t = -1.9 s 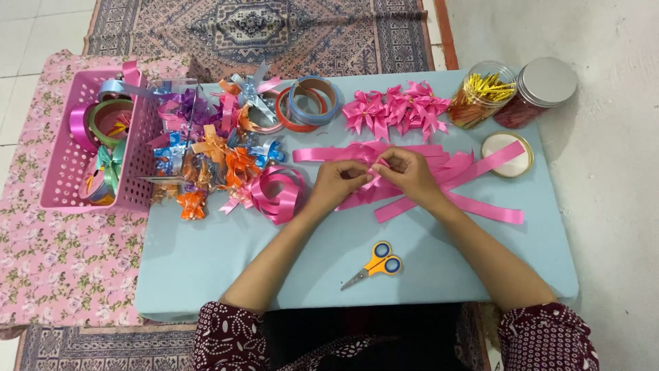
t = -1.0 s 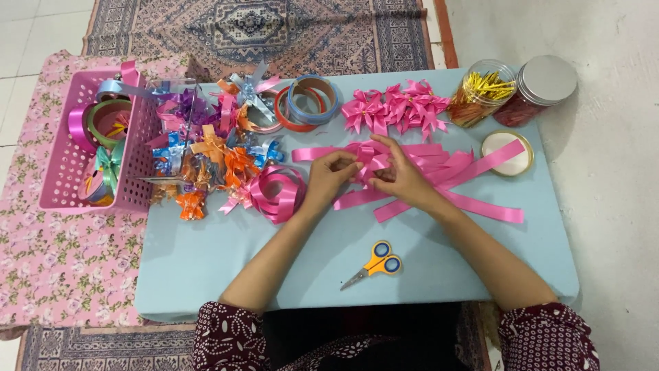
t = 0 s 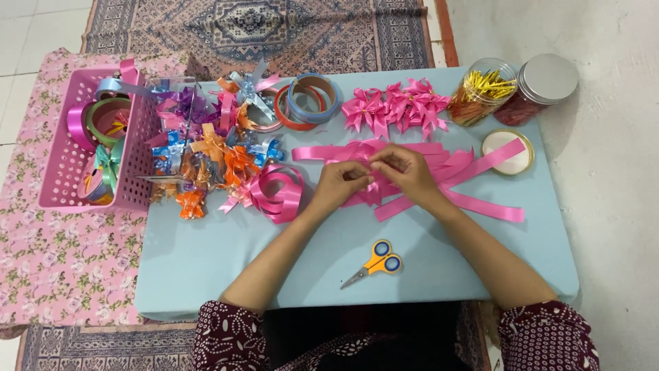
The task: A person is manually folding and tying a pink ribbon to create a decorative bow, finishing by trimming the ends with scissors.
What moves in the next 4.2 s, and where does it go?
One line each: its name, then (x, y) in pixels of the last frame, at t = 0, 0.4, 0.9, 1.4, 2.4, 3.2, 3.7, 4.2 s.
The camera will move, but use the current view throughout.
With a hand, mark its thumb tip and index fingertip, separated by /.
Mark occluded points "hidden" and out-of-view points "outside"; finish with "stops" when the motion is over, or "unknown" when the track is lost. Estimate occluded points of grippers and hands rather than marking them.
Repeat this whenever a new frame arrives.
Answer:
gold twist tie: hidden hidden hidden hidden (454, 99) (363, 162) stops
left hand: (370, 182)/(370, 175) (362, 166)/(359, 158) (362, 165)/(364, 159) (362, 165)/(364, 159) (362, 163)/(364, 156) (358, 158)/(354, 153) (362, 164)/(359, 155) (363, 170)/(363, 158)
right hand: (372, 166)/(370, 160) (412, 129)/(405, 125) (502, 72)/(499, 72) (506, 77)/(510, 77) (466, 98)/(465, 90) (373, 170)/(372, 168) stops

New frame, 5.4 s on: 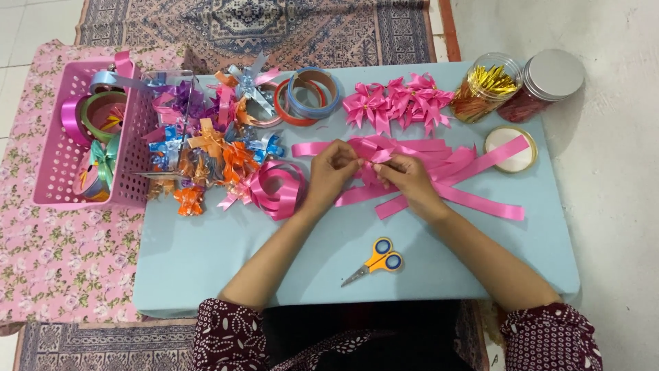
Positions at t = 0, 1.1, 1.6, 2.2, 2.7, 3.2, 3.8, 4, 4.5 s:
right hand: (372, 167)/(374, 172) (371, 170)/(379, 177) (370, 168)/(382, 177) (372, 171)/(373, 168) (371, 176)/(374, 170) (372, 176)/(372, 166) (372, 174)/(378, 153) (374, 169)/(387, 160) (373, 168)/(377, 155)

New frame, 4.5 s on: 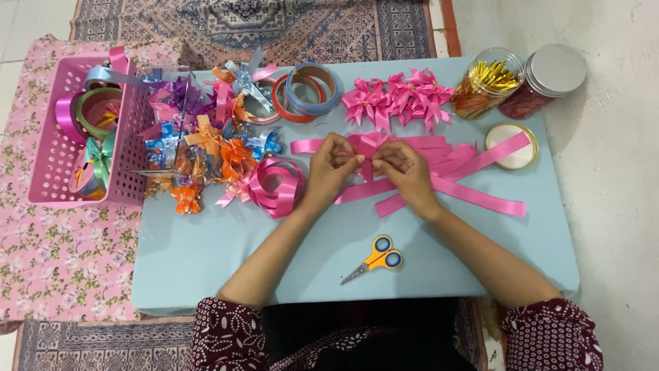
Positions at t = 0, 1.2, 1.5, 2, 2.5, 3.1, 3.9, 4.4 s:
left hand: (362, 158)/(351, 151) (363, 158)/(353, 160) (360, 156)/(350, 159) (362, 156)/(351, 160) (370, 160)/(358, 162) (374, 165)/(369, 150) stops
right hand: (373, 162)/(377, 149) (375, 162)/(376, 151) (374, 166)/(372, 157) (374, 166)/(373, 154) (372, 166)/(371, 162) (372, 165)/(371, 165) (373, 167)/(375, 174) (375, 165)/(375, 173)

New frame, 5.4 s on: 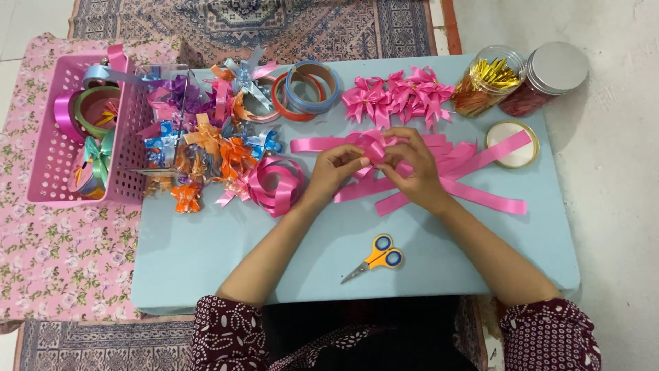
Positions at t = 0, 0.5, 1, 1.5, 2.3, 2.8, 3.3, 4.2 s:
right hand: (379, 163)/(382, 152) (380, 165)/(379, 161) (379, 165)/(378, 163) (374, 172)/(377, 169) (375, 161)/(383, 161) (371, 170)/(375, 142) (366, 178)/(379, 131) (370, 169)/(371, 157)

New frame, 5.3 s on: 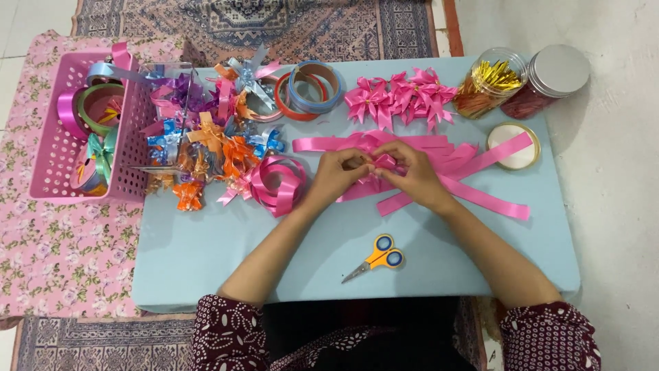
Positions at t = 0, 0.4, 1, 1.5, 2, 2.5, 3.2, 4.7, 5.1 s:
pink ribbon bow: (379, 165) (374, 163) (377, 161) (377, 162) (375, 164) (377, 161) (377, 161) (370, 171) (368, 172)
right hand: (374, 172)/(372, 151) (373, 167)/(376, 150) (375, 167)/(381, 145) (376, 166)/(381, 147) (374, 169)/(377, 151) (376, 169)/(380, 146) (375, 170)/(380, 147) (375, 171)/(373, 157) (376, 169)/(380, 165)

